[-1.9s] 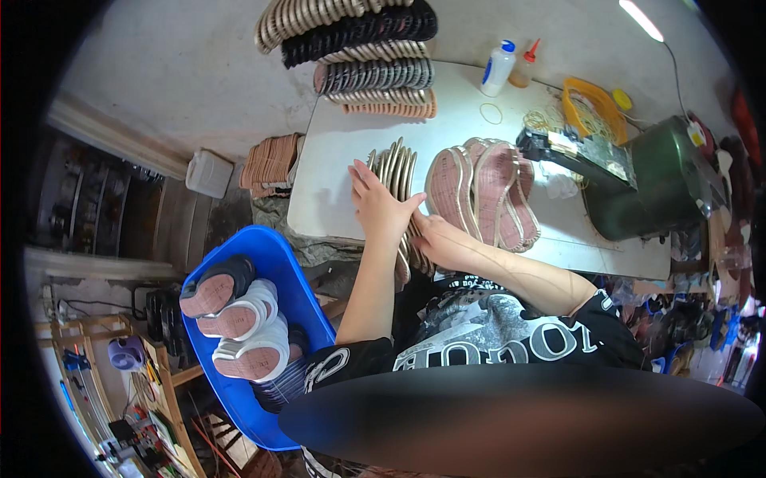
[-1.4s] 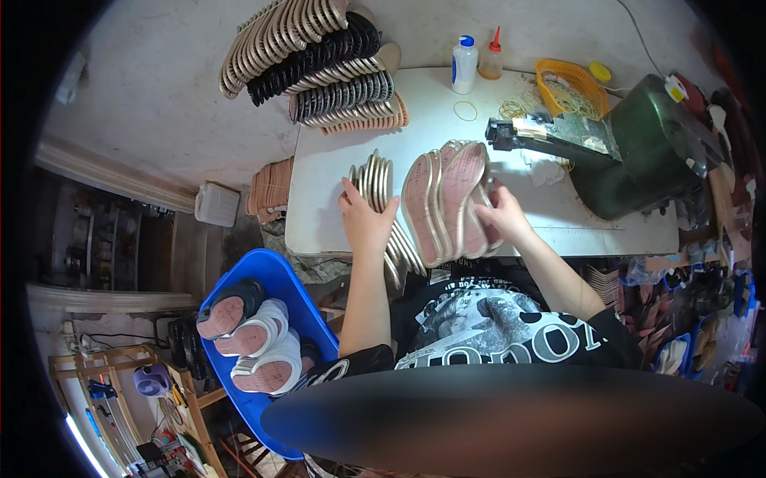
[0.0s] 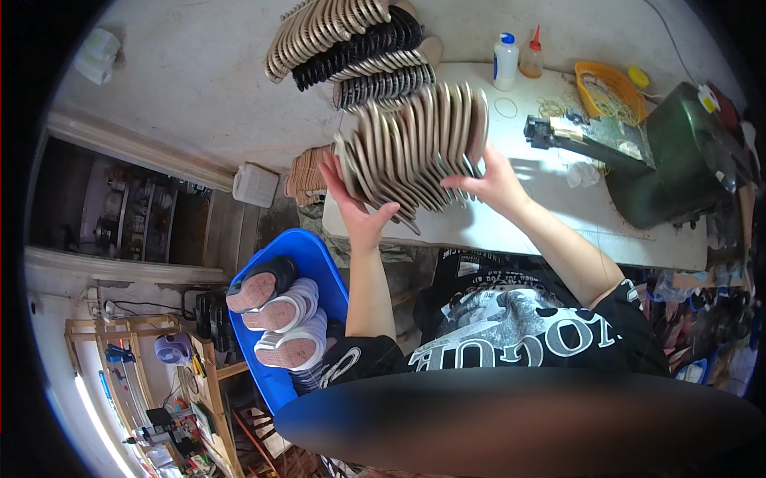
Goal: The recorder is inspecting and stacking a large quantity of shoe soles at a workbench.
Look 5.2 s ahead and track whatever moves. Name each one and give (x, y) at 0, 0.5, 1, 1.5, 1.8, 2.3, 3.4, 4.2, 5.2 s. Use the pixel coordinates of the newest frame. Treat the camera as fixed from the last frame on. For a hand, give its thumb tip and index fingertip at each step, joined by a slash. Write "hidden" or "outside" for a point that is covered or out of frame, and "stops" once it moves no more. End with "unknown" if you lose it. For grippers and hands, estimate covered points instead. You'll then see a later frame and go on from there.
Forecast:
stack of gold-edged shoe soles: (413, 149) (405, 161) (432, 177) (446, 222) (451, 251) (464, 246) (472, 248) (468, 248) (455, 249)
thin rubber band: hidden hidden hidden hidden hidden hidden (513, 191) (499, 204) (467, 242)
left hand: (397, 202)/(324, 162) (416, 209)/(365, 191) (458, 214)/(402, 208) (437, 302)/(438, 280) (412, 234)/(425, 246) (465, 207)/(458, 213) (479, 197)/(482, 182) (500, 194)/(499, 194) (448, 262)/(456, 242)
right hand: (449, 183)/(456, 131) (445, 152)/(455, 121) (418, 156)/(441, 141) (431, 214)/(441, 196) (432, 238)/(442, 226) (518, 235)/(521, 228) (510, 184)/(521, 186) (493, 218)/(496, 192) (500, 271)/(510, 232)

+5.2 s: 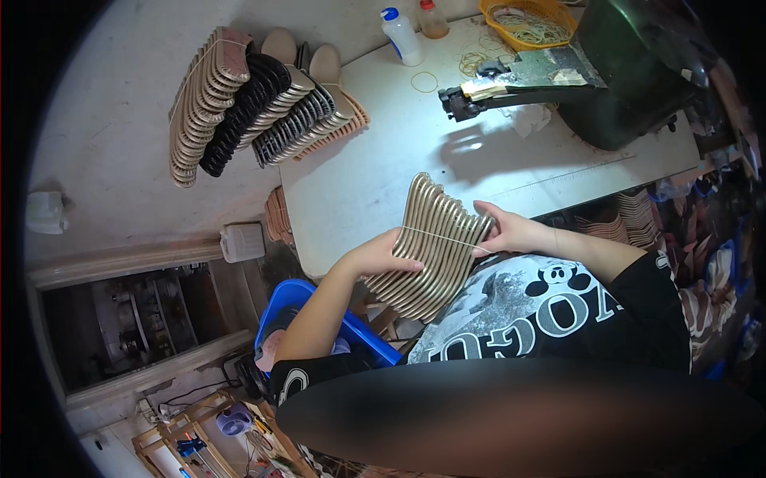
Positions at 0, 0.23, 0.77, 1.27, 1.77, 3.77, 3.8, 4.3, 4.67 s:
stack of gold-edged shoe soles: (429, 249) (413, 238) (402, 221) (383, 194) (398, 196) (354, 197) (354, 199) (176, 233) (169, 77)
thin rubber band: (438, 237) (410, 230) (407, 193) hidden hidden (350, 185) (350, 187) (170, 199) hidden
left hand: (424, 265)/(428, 239) (406, 263)/(404, 230) (392, 230)/(377, 211) (393, 223)/(349, 182) (406, 223)/(359, 179) (345, 214)/(350, 207) (352, 221)/(351, 209) (233, 275)/(188, 225) (143, 125)/(171, 101)
right hand: (479, 256)/(481, 206) (445, 236)/(457, 166) (460, 217)/(442, 164) (423, 210)/(414, 162) (430, 212)/(423, 148) (383, 203)/(392, 151) (385, 210)/(392, 157) (282, 242)/(222, 104) (203, 57)/(214, 17)

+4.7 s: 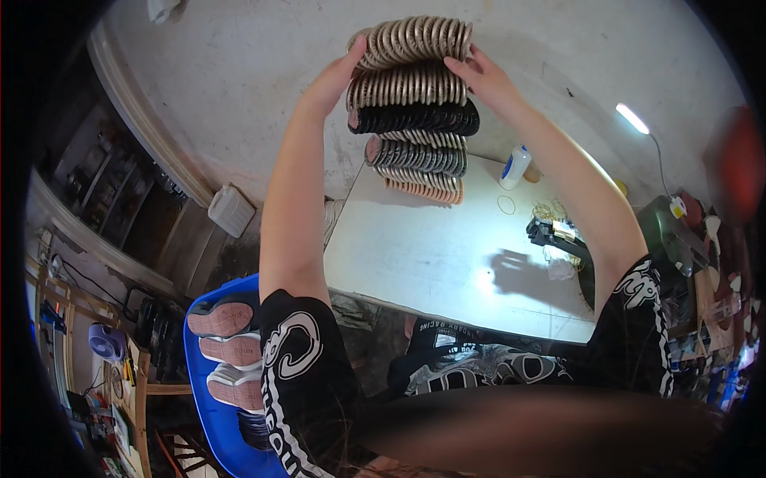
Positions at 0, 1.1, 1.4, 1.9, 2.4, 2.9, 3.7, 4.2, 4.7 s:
stack of gold-edged shoe soles: (413, 42) (395, 55) stops
stack of dark-edged shoe soles: (257, 430) (257, 430) (257, 430) (276, 426) hidden hidden hidden hidden (255, 446)
thin rubber band: hidden hidden hidden (268, 427) hidden hidden hidden hidden (239, 441)
left hand: (365, 40)/(372, 52) (321, 96)/(329, 89) (277, 316)/(266, 305) (252, 440)/(263, 429) unknown
right hand: (446, 62)/(460, 45) (437, 175)/(458, 110) (463, 297)/(465, 245) (457, 317)/(451, 293) (471, 307)/(465, 290) (468, 309)/(459, 296) (471, 306)/(462, 297) (468, 312)/(460, 305) (464, 321)/(455, 313)

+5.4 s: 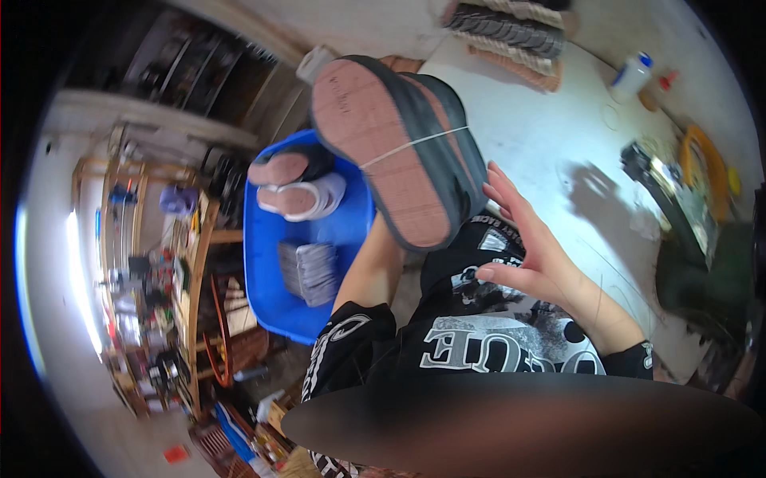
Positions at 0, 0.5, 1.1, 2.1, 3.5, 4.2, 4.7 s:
stack of dark-edged shoe soles: (397, 149) (498, 143) (537, 158) (519, 150) (520, 152) (501, 145) (476, 154)
single dark-edged pink sole: hidden hidden hidden hidden hidden (532, 188) (528, 164)
thin rubber band: (407, 145) (486, 129) (534, 147) (558, 145) hidden hidden hidden
left hand: (367, 156)/(388, 133) (511, 208)/(516, 207) (525, 229)/(512, 140) (488, 210)/(495, 130) (490, 217)/(489, 146) (494, 98)/(474, 78) (454, 133)/(431, 124)
right hand: (481, 272)/(494, 180) (575, 158)/(553, 116) (540, 200)/(549, 193) (595, 196)/(595, 196) (580, 106)/(593, 110) (515, 190)/(512, 208) (533, 162)/(549, 164)

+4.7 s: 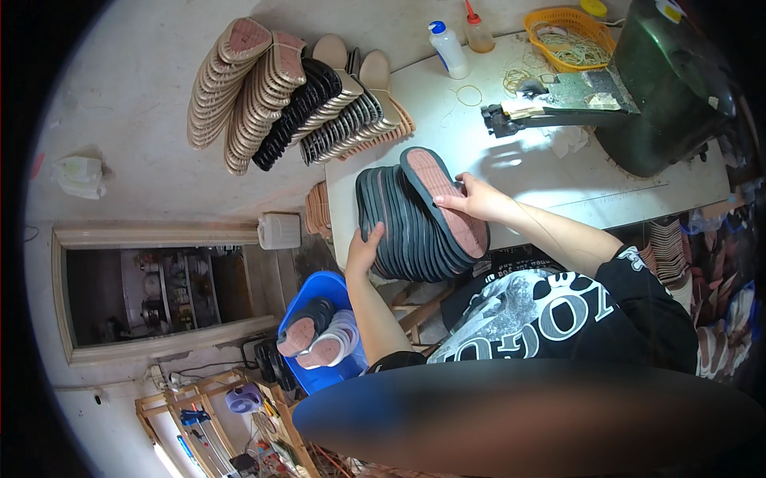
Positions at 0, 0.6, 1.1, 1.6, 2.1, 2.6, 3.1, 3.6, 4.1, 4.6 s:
single dark-edged pink sole: (443, 201) (477, 206) (459, 187) (494, 138) (510, 134) (505, 149) (494, 130) (507, 126) (508, 120) (503, 116)
left hand: (382, 225)/(368, 228) (468, 215)/(432, 187) (435, 158)/(437, 147) (494, 130)/(481, 119) (489, 97)/(486, 100) (493, 120)/(487, 107) (491, 97)/(471, 86) (502, 90)/(487, 84) (500, 81)/(478, 82) (505, 78)/(476, 48)
right hand: (440, 199)/(460, 183) (484, 208)/(493, 195) (469, 166)/(465, 183) (509, 159)/(518, 175) (533, 123)/(532, 147) (516, 151)/(519, 169) (510, 148)/(515, 163) (522, 145)/(517, 152) (534, 144)/(527, 149) (522, 155)/(512, 166)

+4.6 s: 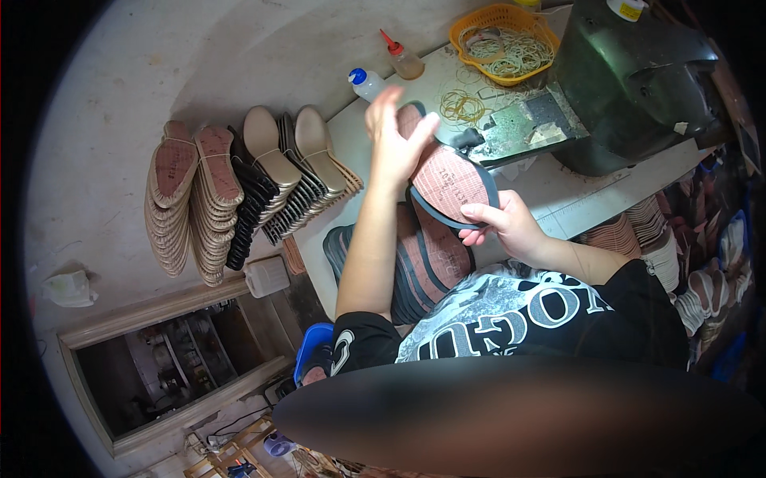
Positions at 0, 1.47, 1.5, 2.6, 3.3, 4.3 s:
single dark-edged pink sole: (443, 171) (450, 218) (454, 218) (449, 176) (423, 170) (439, 235)
left hand: (439, 123)/(402, 93) (449, 186)/(443, 203) (450, 184)/(446, 203) (422, 138)/(403, 167) (441, 165)/(418, 150) (448, 177)/(442, 196)
right hand: (468, 210)/(460, 219) (462, 192)/(457, 200) (461, 201)/(457, 205) (481, 221)/(475, 232) (460, 171)/(450, 191) (460, 174)/(458, 191)

